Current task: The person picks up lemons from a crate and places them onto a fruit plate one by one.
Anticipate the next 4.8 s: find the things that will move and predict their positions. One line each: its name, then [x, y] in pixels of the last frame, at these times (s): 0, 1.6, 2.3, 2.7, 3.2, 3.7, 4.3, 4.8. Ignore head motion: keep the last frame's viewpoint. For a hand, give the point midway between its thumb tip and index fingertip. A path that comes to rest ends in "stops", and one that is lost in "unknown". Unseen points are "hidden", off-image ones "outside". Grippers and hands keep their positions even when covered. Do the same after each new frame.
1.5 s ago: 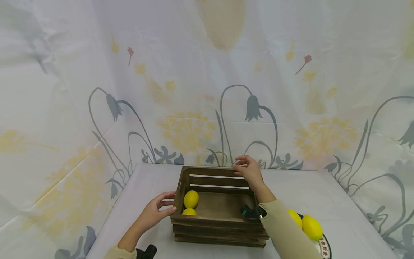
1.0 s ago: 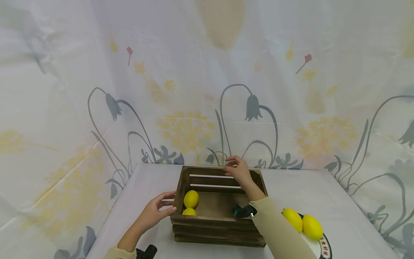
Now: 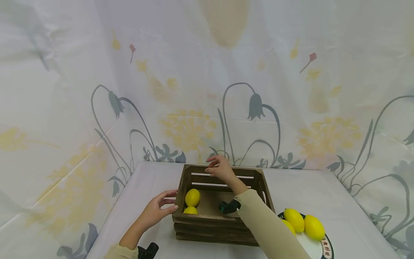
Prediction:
yellow lemon: [193, 198] [194, 199] [202, 201] [202, 200] [195, 195] [191, 184] [189, 176] [192, 170]
right hand: [208, 166] [198, 197] [202, 199] [202, 199] [196, 193] [194, 183] [193, 174] [195, 168]

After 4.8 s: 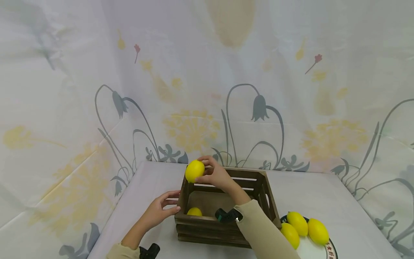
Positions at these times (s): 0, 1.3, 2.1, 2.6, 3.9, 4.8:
yellow lemon: [195, 171] [223, 168] [241, 175] [254, 178] [283, 188] [296, 200]
right hand: [198, 169] [228, 167] [246, 174] [259, 178] [287, 186] [301, 197]

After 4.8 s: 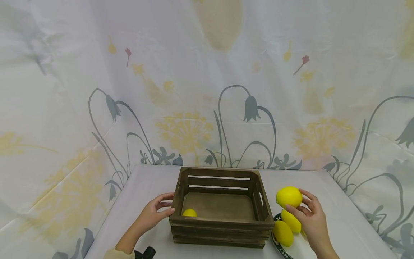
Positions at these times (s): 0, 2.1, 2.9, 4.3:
yellow lemon: [289, 197] [302, 242] stops
right hand: [293, 194] [303, 237] [312, 233] [296, 183]

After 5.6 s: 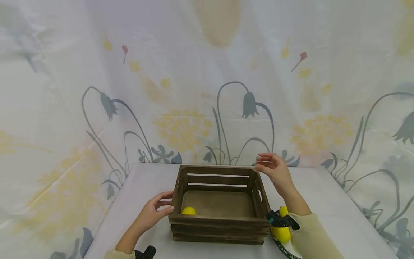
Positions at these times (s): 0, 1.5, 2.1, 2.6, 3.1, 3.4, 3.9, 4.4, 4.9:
yellow lemon: [189, 212] [189, 212] [189, 212] [189, 212] [189, 212] [192, 209] [200, 207] [197, 191] [194, 178]
right hand: [257, 161] [205, 166] [194, 179] [193, 199] [191, 214] [193, 214] [200, 206] [197, 191] [195, 177]

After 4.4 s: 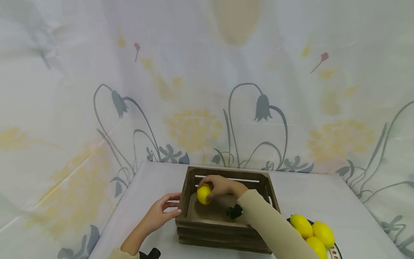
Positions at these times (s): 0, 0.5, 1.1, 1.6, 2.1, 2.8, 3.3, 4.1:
yellow lemon: [205, 194] [203, 181] [213, 170] [223, 170] [238, 174] [260, 180] [272, 186] [295, 196]
right hand: [204, 194] [203, 180] [214, 168] [225, 170] [241, 174] [264, 179] [276, 185] [298, 195]

